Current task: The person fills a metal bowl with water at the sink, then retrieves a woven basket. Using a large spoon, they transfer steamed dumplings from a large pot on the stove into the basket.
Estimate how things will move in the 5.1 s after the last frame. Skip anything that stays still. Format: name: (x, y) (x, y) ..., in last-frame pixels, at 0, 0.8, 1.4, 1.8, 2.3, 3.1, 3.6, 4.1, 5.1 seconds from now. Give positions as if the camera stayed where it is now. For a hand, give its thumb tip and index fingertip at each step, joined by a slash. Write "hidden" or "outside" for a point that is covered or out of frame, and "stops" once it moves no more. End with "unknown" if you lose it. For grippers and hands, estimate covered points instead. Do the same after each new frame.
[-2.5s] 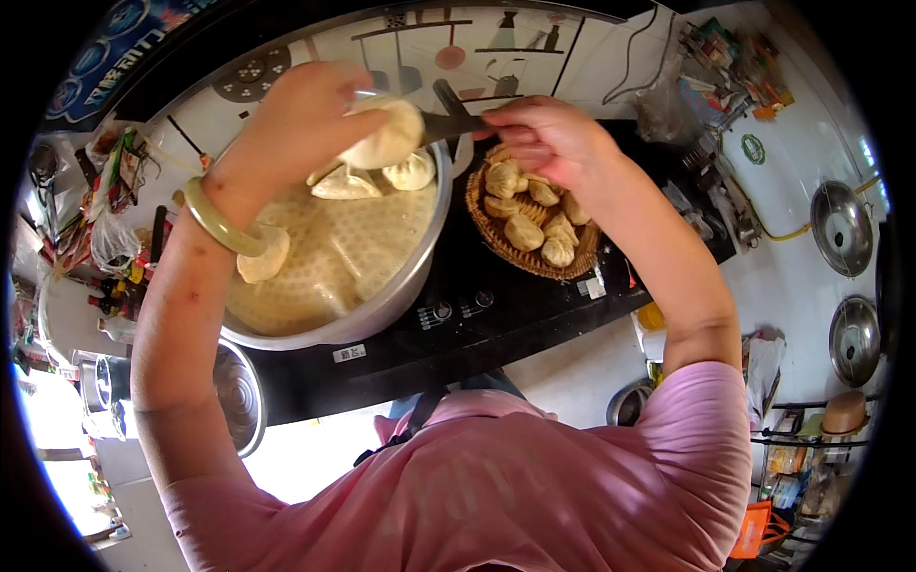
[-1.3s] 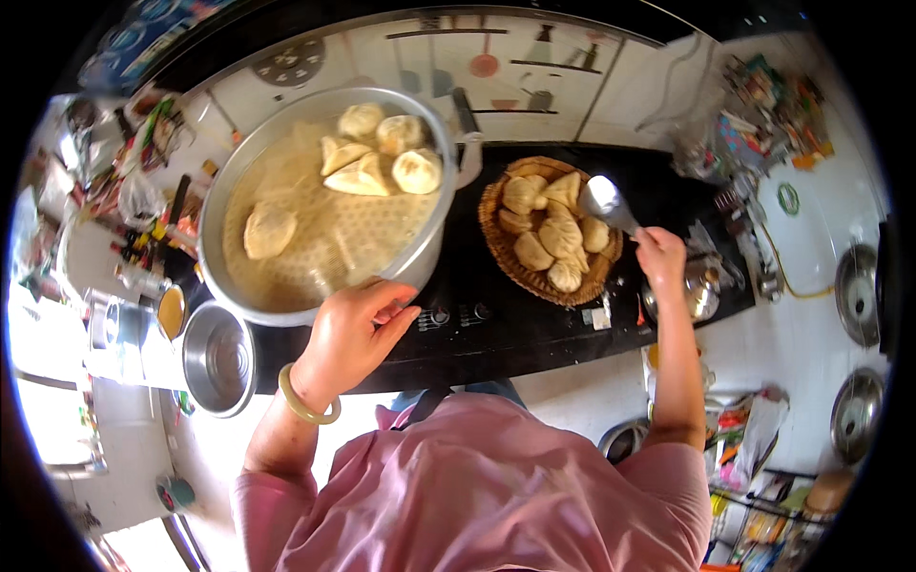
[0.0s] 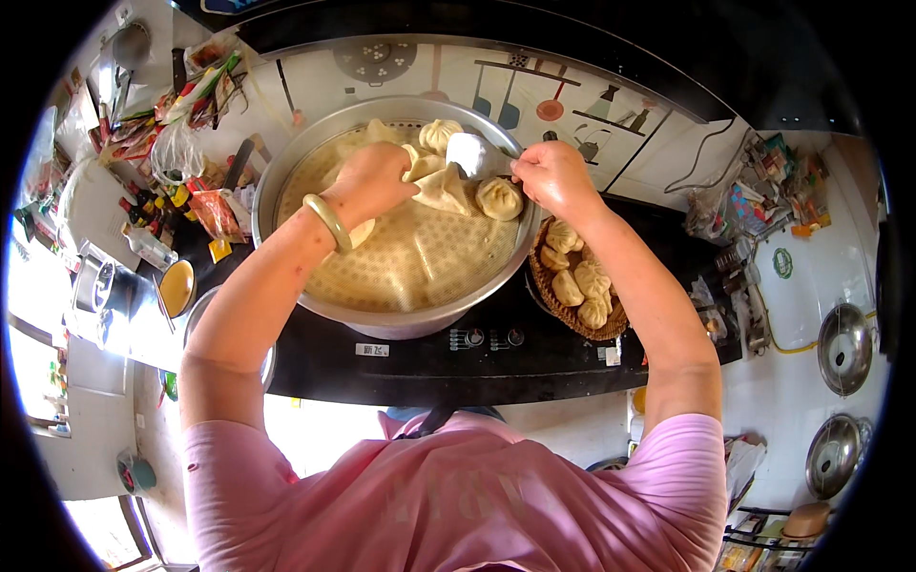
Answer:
metal spatula spoon: (478, 156) (469, 203) (620, 237) (594, 293) (580, 280) (497, 163) (461, 153) (474, 138) (659, 314)
triangular dumpling: (445, 190) (430, 216) (578, 220) (571, 278) (562, 278) stops
triangular dumpling: (421, 163) (421, 163) (421, 163) (421, 163) (421, 163) (425, 163) (432, 166) (404, 150) (587, 306)
left hand: (412, 187)/(398, 177) (428, 190)/(415, 184) (542, 231)/(562, 195) (504, 340)/(511, 322) (464, 360)/(469, 346) (405, 169)/(400, 154) (425, 172)/(424, 157) (407, 139)/(406, 134) (584, 315)/(589, 298)
right hand: (516, 167)/(521, 177) (494, 199)/(501, 212) (657, 254)/(651, 265) (615, 304)/(611, 312) (599, 295)/(600, 301) (553, 186)/(557, 200) (490, 159)/(495, 163) (509, 152)/(513, 165) (684, 350)/(674, 355)

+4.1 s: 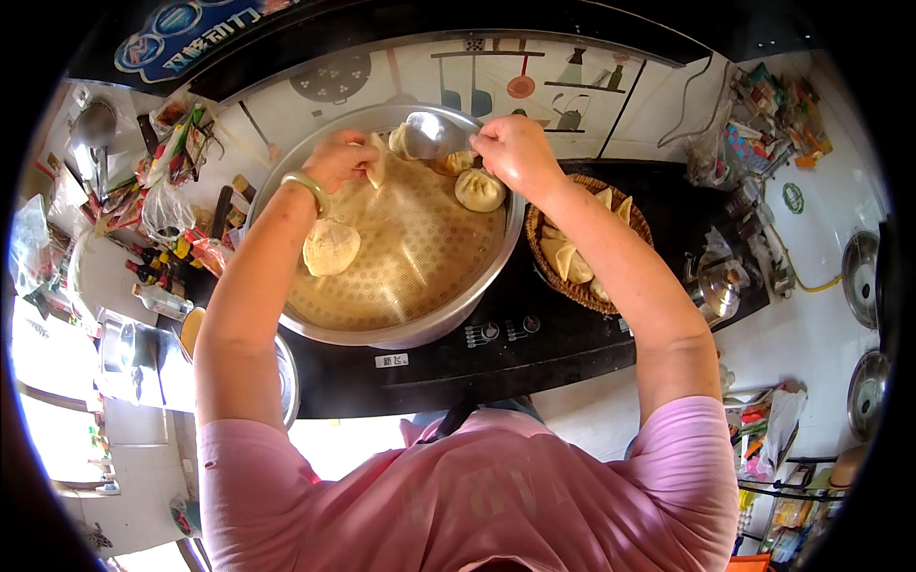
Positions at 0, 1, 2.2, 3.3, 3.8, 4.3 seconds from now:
metal spatula spoon: (435, 134) (672, 274) (628, 247) (613, 234) (648, 245) (688, 282)
triangular dumpling: (375, 162) (593, 280) (595, 292) stops
round pleated dumpling: (402, 140) hidden (424, 137) (377, 133) (338, 104) (609, 267)
left hand: (375, 150)/(374, 145) (592, 290)/(594, 271) (446, 161)/(438, 147) (371, 129)/(372, 113) (320, 104)/(333, 86) (629, 263)/(626, 243)
right hand: (473, 141)/(482, 152) (704, 307)/(694, 314) (678, 291)/(669, 297) (669, 282)/(658, 292) (690, 298)/(678, 302) (711, 328)/(702, 330)

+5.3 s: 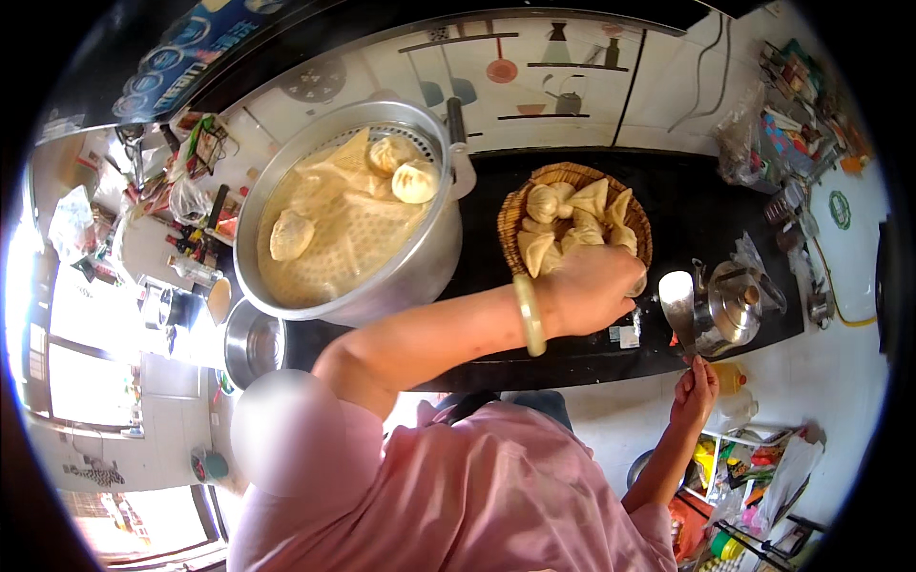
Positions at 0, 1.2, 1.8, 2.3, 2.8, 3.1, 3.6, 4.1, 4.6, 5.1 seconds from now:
metal spatula spoon: (678, 303) (651, 306) (657, 291) (666, 302) (662, 304) (659, 302) (639, 298) (644, 311) (641, 297) (645, 293)
round pleated dumpling: (391, 153) (378, 137) (378, 106) (555, 214) (528, 213) (515, 213) stops
round pleated dumpling: (415, 182) (415, 182) (415, 182) (415, 182) (415, 182) (415, 182) (406, 173) (393, 153) (357, 109) (347, 85)
cream steamer cloth: (341, 226) (341, 226) (341, 226) (341, 226) (341, 226) (341, 226) (341, 226) (358, 224) (356, 204) (361, 186)
oval dumpling: (292, 233) (292, 233) (292, 233) (292, 233) (292, 233) (292, 233) (292, 233) (292, 233) (308, 232) (320, 228)
left hand: (624, 302)/(624, 278) (375, 133)/(381, 124) (347, 89)/(374, 77) (549, 212)/(540, 194) (519, 213)/(521, 203) (547, 251)/(549, 235) (402, 183)/(412, 150) (383, 157)/(389, 140) (348, 106)/(360, 87) (337, 78)/(349, 62)
right hand: (703, 358)/(694, 359) (675, 364)/(668, 366) (680, 350)/(670, 350) (688, 356)/(677, 356) (687, 355)/(676, 357) (686, 353)/(677, 354) (669, 352)/(661, 354) (667, 370)/(660, 370) (669, 353)/(660, 355) (673, 348)/(665, 351)

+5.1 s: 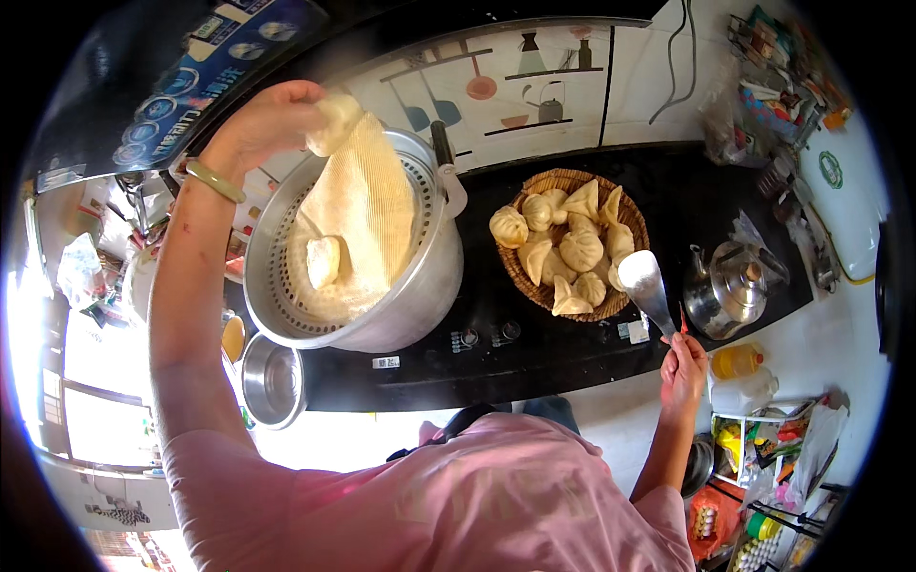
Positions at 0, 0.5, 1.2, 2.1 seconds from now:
metal spatula spoon: (646, 286) (629, 270) (369, 164) (638, 202)
round pleated dumpling: (332, 123) (312, 97) (285, 118) (603, 167)
cream steamer cloth: (358, 217) (358, 203) (349, 227) (399, 178)
oval dumpling: (323, 262) (321, 273) (311, 279) hidden
left hand: (322, 118)/(332, 101) (290, 90)/(309, 68) (265, 109)/(282, 106) (603, 158)/(599, 155)
right hand: (680, 336)/(673, 340) (672, 324)/(665, 328) (425, 176)/(439, 189) (686, 239)/(679, 255)

